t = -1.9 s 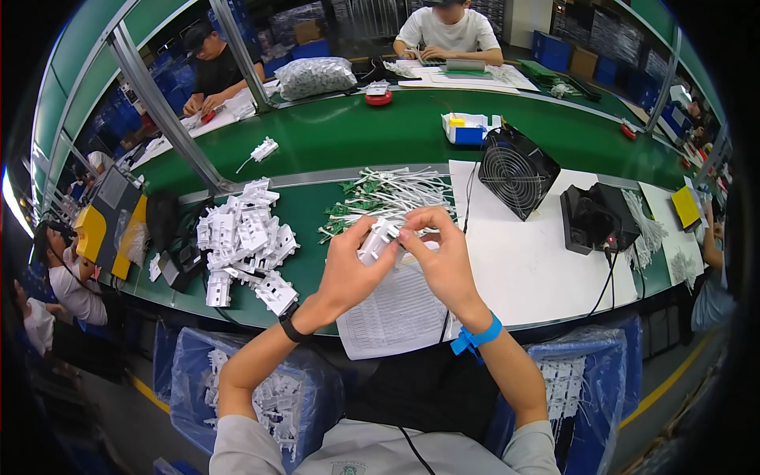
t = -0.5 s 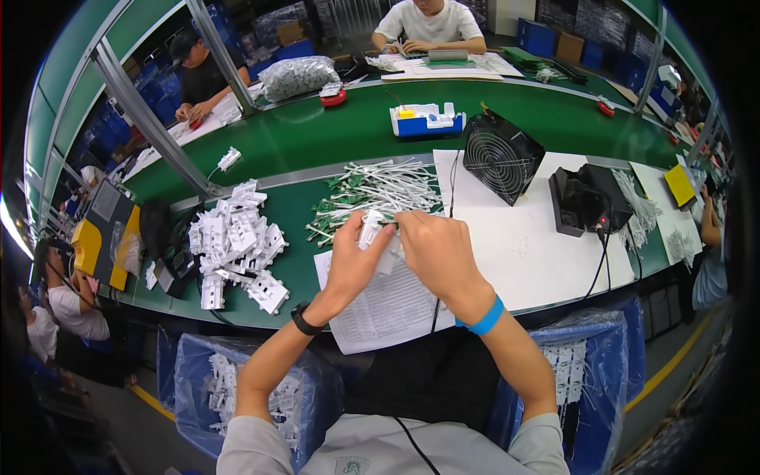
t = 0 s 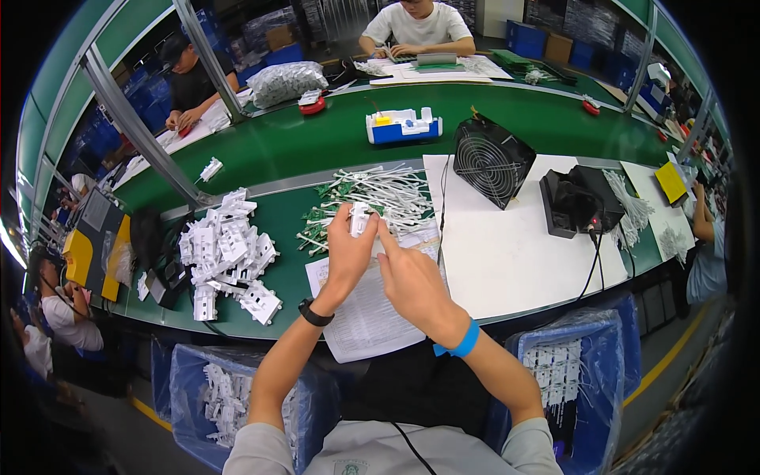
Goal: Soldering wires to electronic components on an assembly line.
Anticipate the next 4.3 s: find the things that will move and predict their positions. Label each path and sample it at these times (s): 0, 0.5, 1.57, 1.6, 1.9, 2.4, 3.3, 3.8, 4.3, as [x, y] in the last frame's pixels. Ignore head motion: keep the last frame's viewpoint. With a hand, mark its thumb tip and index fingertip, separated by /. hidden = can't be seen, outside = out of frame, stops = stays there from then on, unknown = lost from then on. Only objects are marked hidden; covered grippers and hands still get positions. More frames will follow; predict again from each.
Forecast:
white plastic housing: [362, 222] [397, 232] [484, 259] [486, 260] [484, 259] [483, 261] [483, 263] stops
left hand: [374, 215]/[366, 217] [407, 221]/[403, 220] [492, 265]/[480, 249] [492, 262]/[480, 243] stops
right hand: [382, 256]/[383, 220] [448, 263]/[439, 256] [569, 188]/[569, 189] [568, 188]/[568, 189] [566, 190]/[568, 191] [574, 189]/[573, 191] [572, 192]/[573, 190] [572, 190]/[573, 192] [597, 204]/[597, 205]

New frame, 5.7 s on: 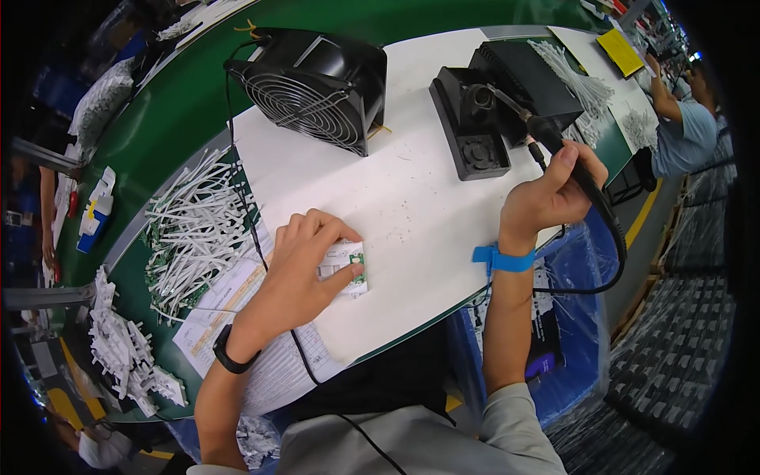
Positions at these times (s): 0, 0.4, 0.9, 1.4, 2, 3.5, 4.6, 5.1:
white plastic housing: [346, 268] [345, 269] [345, 268] [342, 270] [341, 271] [358, 284] [364, 294] [370, 295]
small green circuit board with white wire: [356, 262] [357, 264] [357, 263] [354, 267] [357, 267] [370, 268] [367, 271] [371, 275]
black soldering iron: [558, 145] [554, 146] [550, 142] [549, 144] [548, 142] [520, 105] [521, 110] [524, 111]
left hand: [356, 274]/[354, 245] [354, 271]/[352, 243] [356, 269]/[352, 242] [351, 269]/[350, 242] [355, 269]/[349, 246] [365, 266]/[345, 248] [365, 295]/[378, 278] [353, 301]/[372, 273]
right hand: [571, 143]/[570, 142] [563, 138]/[564, 137] [555, 130]/[555, 131] [553, 131]/[554, 131] [556, 129]/[554, 127] [492, 91]/[492, 92] [501, 97]/[499, 91] [501, 96]/[501, 90]

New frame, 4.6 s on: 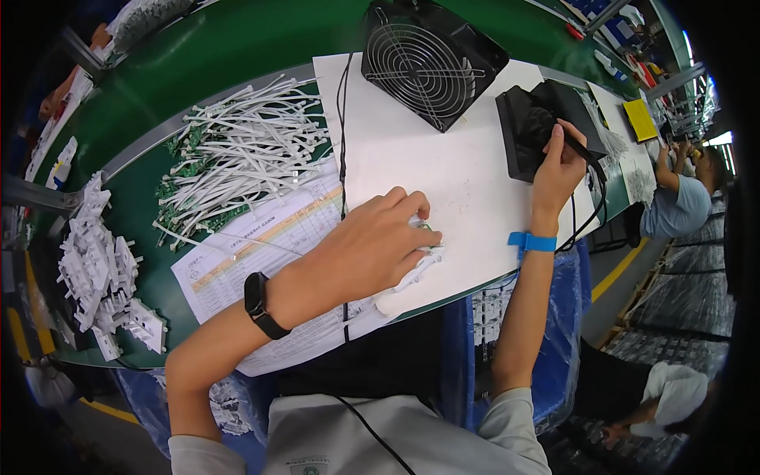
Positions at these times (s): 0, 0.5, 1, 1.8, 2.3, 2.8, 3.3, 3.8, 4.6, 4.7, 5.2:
white plastic housing: [418, 253] [420, 256] [421, 254] [414, 257] [387, 256] [368, 269] [361, 279] [376, 297] [376, 311] [376, 310] [384, 309]
small green circuit board with white wire: [426, 232] [425, 237] [431, 241] [431, 240] [405, 239] [385, 243] [369, 260] [372, 284] [369, 290] [368, 288] [384, 309]
left hand: [420, 253]/[434, 240] [400, 259]/[427, 236] [404, 264]/[423, 241] [420, 279]/[410, 219] [380, 290]/[373, 227] [376, 284]/[344, 213] [363, 287]/[346, 254] [365, 321]/[352, 273] [358, 291]/[361, 281] [358, 287]/[361, 280] [373, 320]/[374, 295]
right hand: [556, 126]/[553, 121] [556, 125]/[555, 120] [557, 114]/[559, 118] [494, 207]/[492, 209] [403, 248]/[414, 234] [386, 249]/[395, 239] [385, 275]/[401, 231] [387, 291]/[405, 251] [378, 302]/[378, 263] [378, 300]/[377, 261] [391, 306]/[426, 279]

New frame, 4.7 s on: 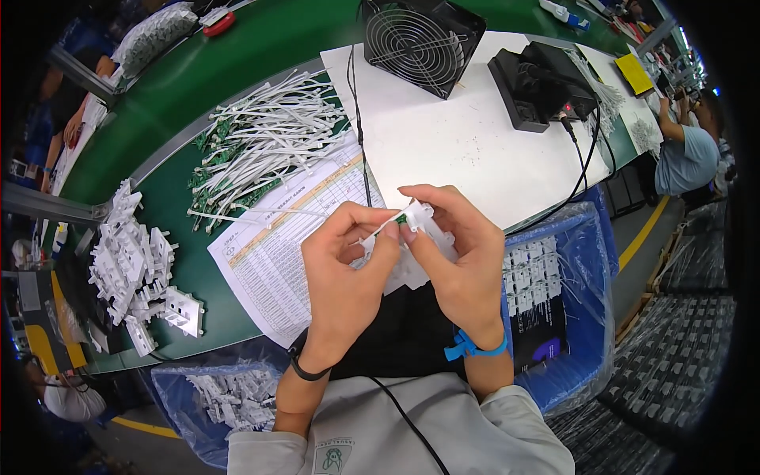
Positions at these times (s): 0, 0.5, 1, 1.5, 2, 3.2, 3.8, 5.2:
white plastic housing: [410, 243] [417, 241] [422, 236] [414, 236] [405, 211] [387, 212] [392, 220] [413, 234]
small green circuit board with white wire: [400, 221] [417, 238] hidden hidden hidden [429, 184] [443, 185] [443, 185]
left hand: [391, 224]/[393, 218] [408, 260]/[406, 231] [402, 256]/[408, 229] [401, 255]/[404, 227] [389, 232]/[395, 205] [375, 220]/[373, 222] [385, 240]/[374, 211] [392, 238]/[398, 213]
right hand: [411, 234]/[405, 194] [424, 235]/[451, 198] [428, 236]/[443, 197] [429, 230]/[444, 196] [415, 213]/[408, 214] [444, 187]/[455, 175] [416, 211]/[427, 191] [473, 196]/[467, 180]

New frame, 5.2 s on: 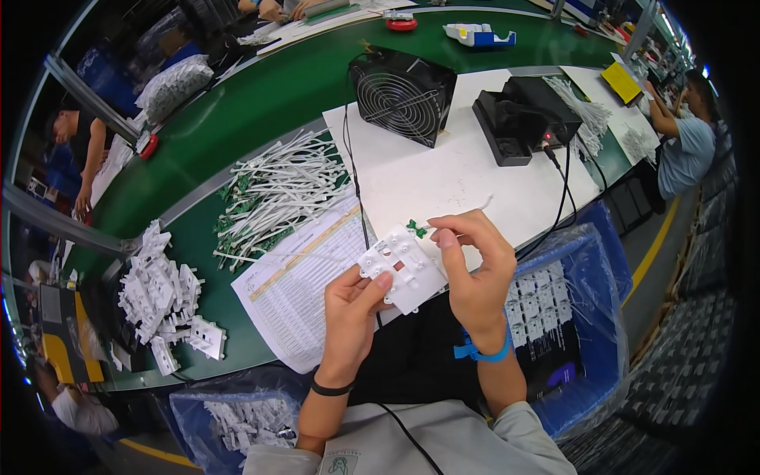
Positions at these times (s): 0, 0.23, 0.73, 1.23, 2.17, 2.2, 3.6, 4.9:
white plastic housing: [401, 270] [404, 272] [407, 271] [404, 269] [392, 264] [393, 266] [404, 296] [616, 180]
left hand: [382, 274]/[389, 253] [384, 273]/[394, 254] [392, 276]/[396, 257] [390, 282]/[390, 264] [388, 283]/[381, 259] [389, 285]/[383, 260] [388, 297]/[394, 274] [363, 302]/[367, 285]
right hand: [443, 233]/[436, 220] [444, 232]/[434, 223] [437, 235]/[429, 224] [435, 234]/[425, 226] [408, 258]/[410, 232] [406, 258]/[407, 233] [416, 286]/[415, 253] [625, 188]/[621, 192]

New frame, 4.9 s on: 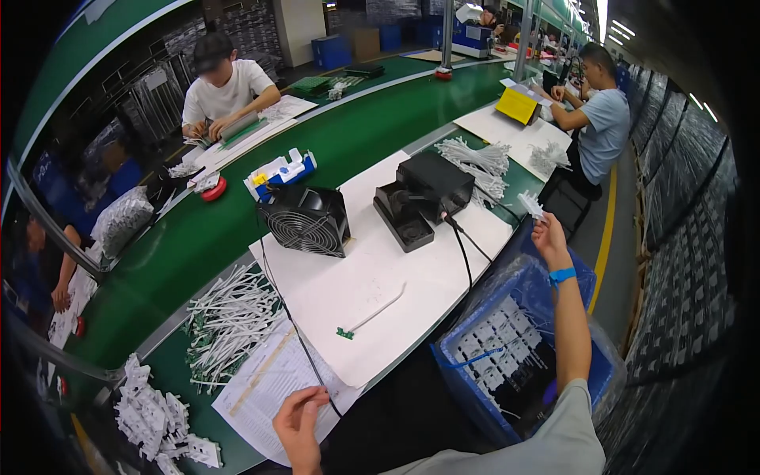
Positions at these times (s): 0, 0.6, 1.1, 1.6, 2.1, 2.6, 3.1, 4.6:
small green circuit board with white wire: [346, 332] [346, 332] [346, 332] [349, 324] [357, 309] [358, 299] [377, 286] [288, 371]
white plastic housing: [169, 464] [169, 464] [169, 464] [169, 464] [169, 464] [170, 456] outside [249, 393]
left hand: [315, 400]/[315, 386] [299, 407]/[304, 399] [325, 412]/[329, 403] [316, 445]/[317, 434] [253, 465]/[248, 457] [183, 455]/[156, 461] outside/[161, 467] [241, 396]/[223, 386]
right hand: [543, 208]/[541, 214] [536, 215]/[537, 205] [485, 290]/[479, 286] [355, 331]/[349, 318] [361, 311]/[358, 304] [365, 301]/[361, 293] [381, 292]/[376, 279] [290, 383]/[290, 379]

